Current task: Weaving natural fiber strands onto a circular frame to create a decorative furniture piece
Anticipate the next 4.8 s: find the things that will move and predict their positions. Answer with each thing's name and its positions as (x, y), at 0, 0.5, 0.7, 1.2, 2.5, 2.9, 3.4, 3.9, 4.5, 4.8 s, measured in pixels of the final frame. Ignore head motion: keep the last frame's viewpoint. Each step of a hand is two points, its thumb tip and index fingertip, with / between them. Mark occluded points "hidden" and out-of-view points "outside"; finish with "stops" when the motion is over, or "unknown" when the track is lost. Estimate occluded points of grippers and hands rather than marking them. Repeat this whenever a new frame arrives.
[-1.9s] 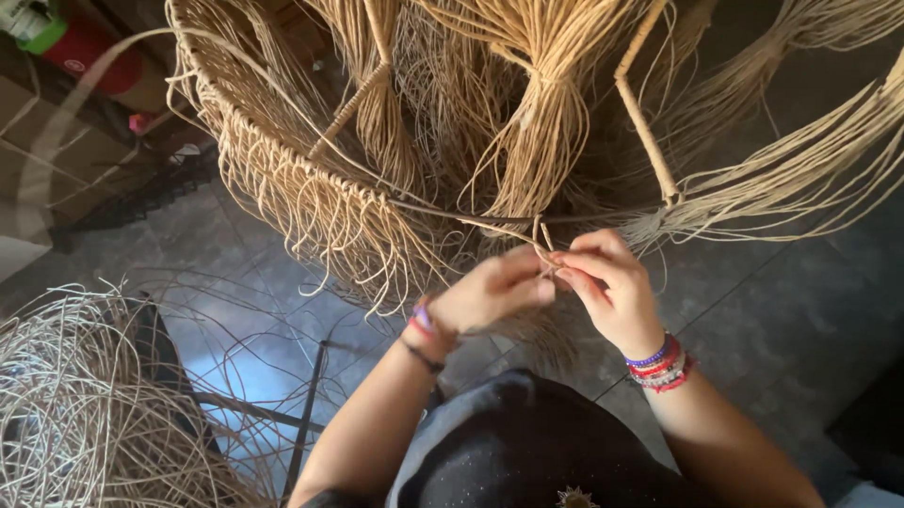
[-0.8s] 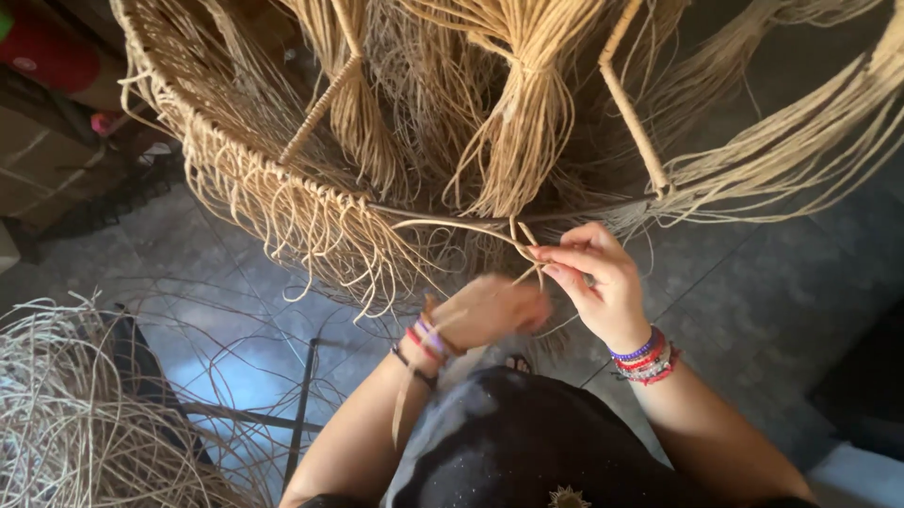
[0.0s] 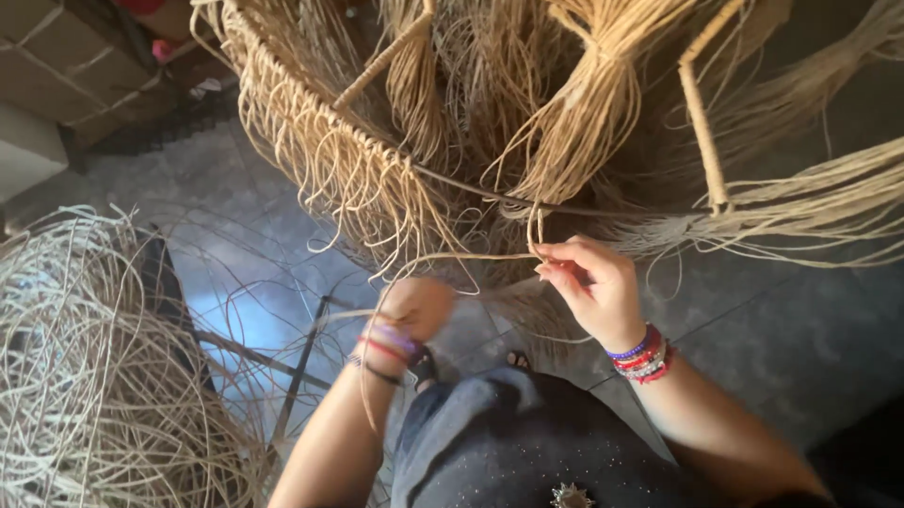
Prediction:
tan fiber strand: (520, 257) (466, 231) (466, 209) (478, 210) (465, 241) (373, 182) (397, 214) hidden hidden hidden
left hand: (471, 296)/(452, 304) (425, 203)/(464, 229) (433, 129)/(445, 178) (424, 54)/(428, 117) (420, 261)/(421, 309) (348, 193)/(362, 232) (395, 261)/(394, 275) (268, 391)/(276, 397) outside outside
right hand: (537, 265)/(533, 251) (484, 255)/(478, 235) (487, 246)/(489, 235) (490, 251)/(472, 255) (508, 232)/(518, 225) (494, 217)/(512, 215) (480, 220)/(478, 194) (336, 403)/(299, 393) outside/(82, 500) (146, 442)/(113, 442)

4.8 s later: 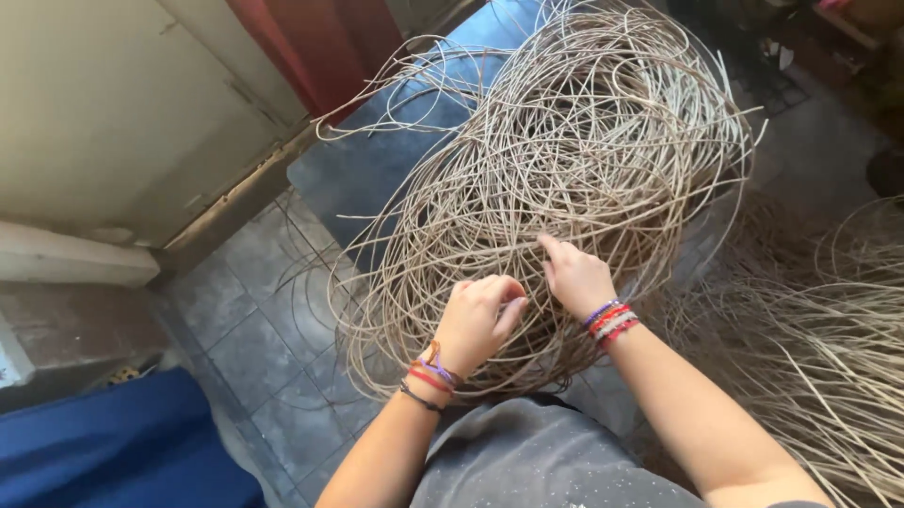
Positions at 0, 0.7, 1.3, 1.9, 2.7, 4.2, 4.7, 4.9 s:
tan fiber strand: hidden (591, 329) (547, 319) (567, 300) (563, 332) outside outside outside
left hand: (525, 303)/(525, 298) (561, 251)/(602, 242) (615, 286)/(645, 307) (445, 279)/(469, 305) (487, 313)/(513, 307) outside outside outside
right hand: (546, 266)/(540, 236) (639, 337)/(631, 326) (636, 355)/(635, 313) (664, 291)/(652, 299) (587, 309)/(583, 317) outside outside outside

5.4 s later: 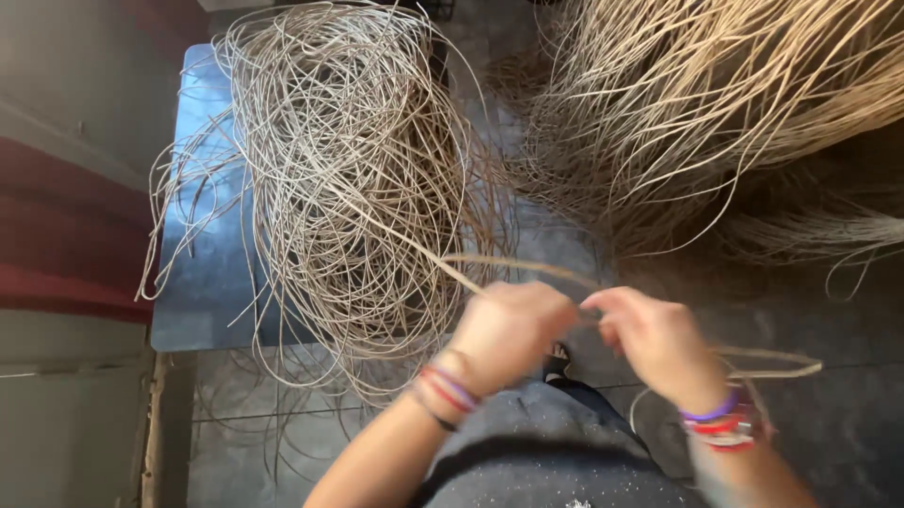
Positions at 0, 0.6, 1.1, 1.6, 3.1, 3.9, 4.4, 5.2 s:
tan fiber strand: (582, 310) (587, 301) (582, 320) (586, 308) (842, 275) outside outside outside
left hand: (555, 314)/(549, 320) (593, 323)/(583, 329) (539, 310)/(516, 318) (536, 310)/(515, 315) (801, 230)/(791, 196) (898, 162)/(896, 144) (895, 122)/(901, 98) outside
right hand: (623, 309)/(604, 309) (596, 296)/(586, 297) (629, 313)/(613, 318) (651, 307)/(636, 318) outside/(866, 348) outside/(903, 309) outside outside

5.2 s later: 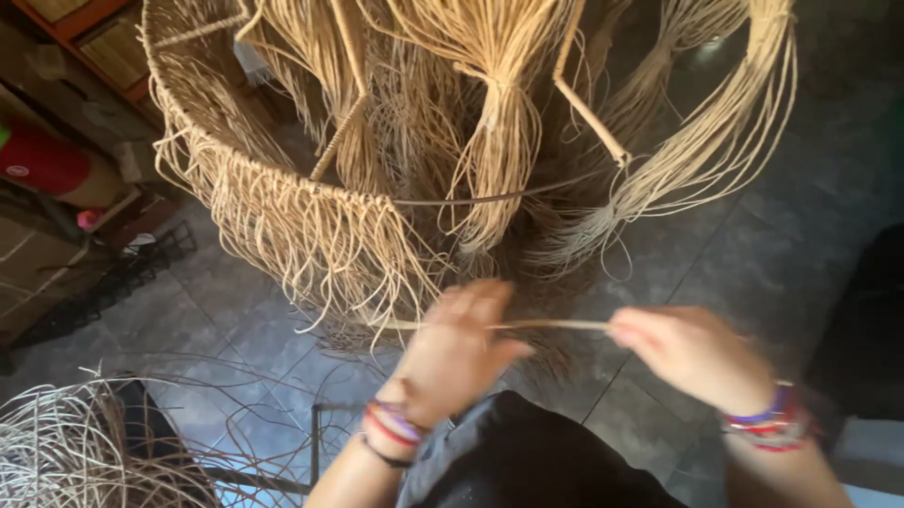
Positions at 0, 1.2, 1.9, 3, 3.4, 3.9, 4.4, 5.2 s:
tan fiber strand: (554, 325) (560, 324) (521, 300) (512, 193) (523, 203) (543, 207) (542, 211) (529, 223)
left hand: (526, 349)/(508, 291) (546, 341)/(541, 314) (460, 303)/(468, 295) (505, 264)/(511, 237) (510, 227)/(498, 221) (559, 213)/(555, 212) (553, 244)/(550, 225) (560, 285)/(547, 309)
right hand: (622, 335)/(623, 342) (577, 326)/(583, 332) (585, 312)/(587, 320) (560, 184)/(548, 180) (529, 196)/(522, 170) (559, 256)/(564, 253) (561, 230)/(557, 230) (548, 235)/(539, 230)

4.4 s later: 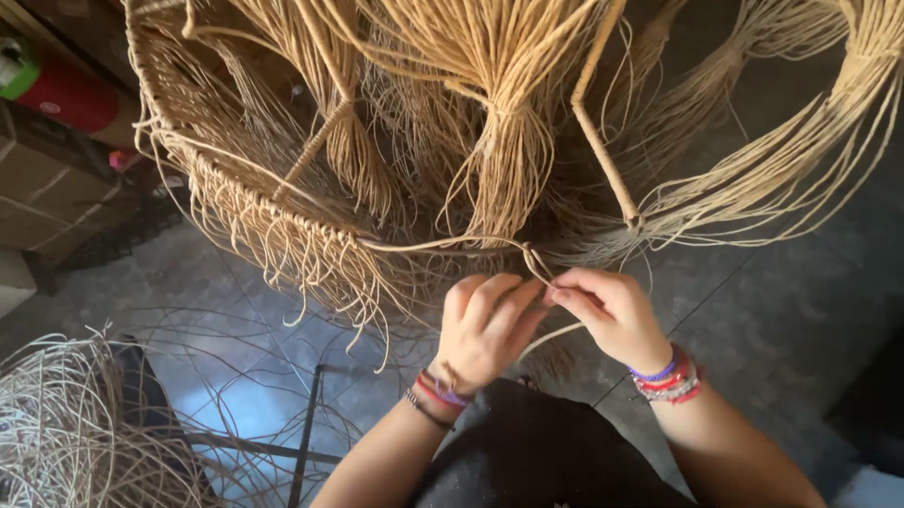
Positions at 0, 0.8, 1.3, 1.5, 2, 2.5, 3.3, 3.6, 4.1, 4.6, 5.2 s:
tan fiber strand: (535, 268) (517, 282) (513, 277) (515, 276) (507, 281) (502, 276) (474, 297) (457, 289) (454, 272) (432, 294) (440, 298)
left hand: (540, 312)/(538, 292) (534, 369)/(518, 386) (535, 324)/(531, 346) (532, 317)/(535, 338) (525, 319)/(518, 331) (492, 332)/(482, 349) (458, 330)/(454, 270) (419, 253)/(447, 262) (388, 165)/(399, 177) (372, 257)/(415, 291) (410, 333)/(428, 367)
right hand: (554, 291)/(551, 289) (537, 296)/(529, 287) (535, 293)/(527, 284) (531, 294)/(525, 284) (522, 296)/(519, 288) (515, 294)/(509, 287) (480, 312)/(480, 309) (481, 307)/(481, 298) (480, 305)/(466, 309) (474, 322)/(460, 319) (470, 275)/(478, 267)

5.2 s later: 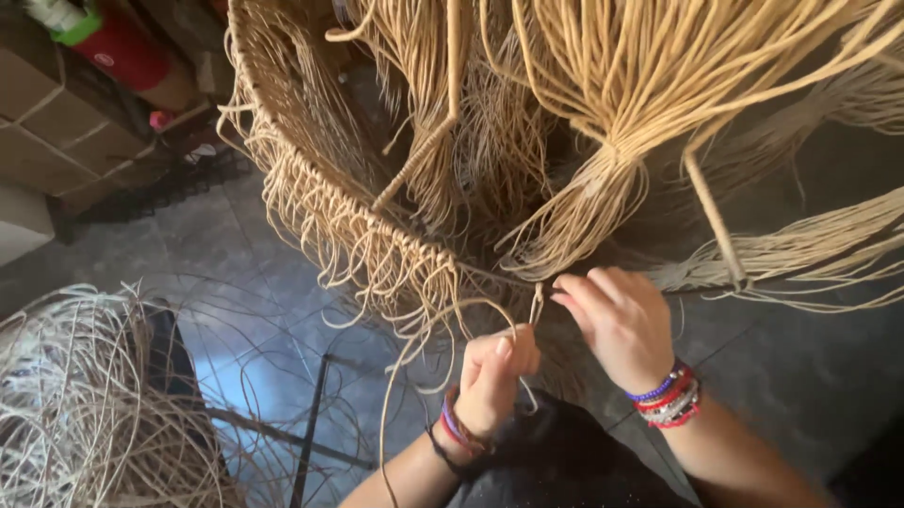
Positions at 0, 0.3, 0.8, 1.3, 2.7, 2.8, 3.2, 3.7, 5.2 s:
tan fiber strand: (534, 313) (449, 280) hidden hidden hidden hidden hidden hidden hidden
left hand: (505, 345)/(509, 381) (449, 303)/(466, 322) (431, 379)/(424, 398) outside outside outside outside outside outside
right hand: (555, 293)/(564, 286) (572, 291)/(574, 276) (500, 387)/(477, 358) outside outside outside outside outside outside

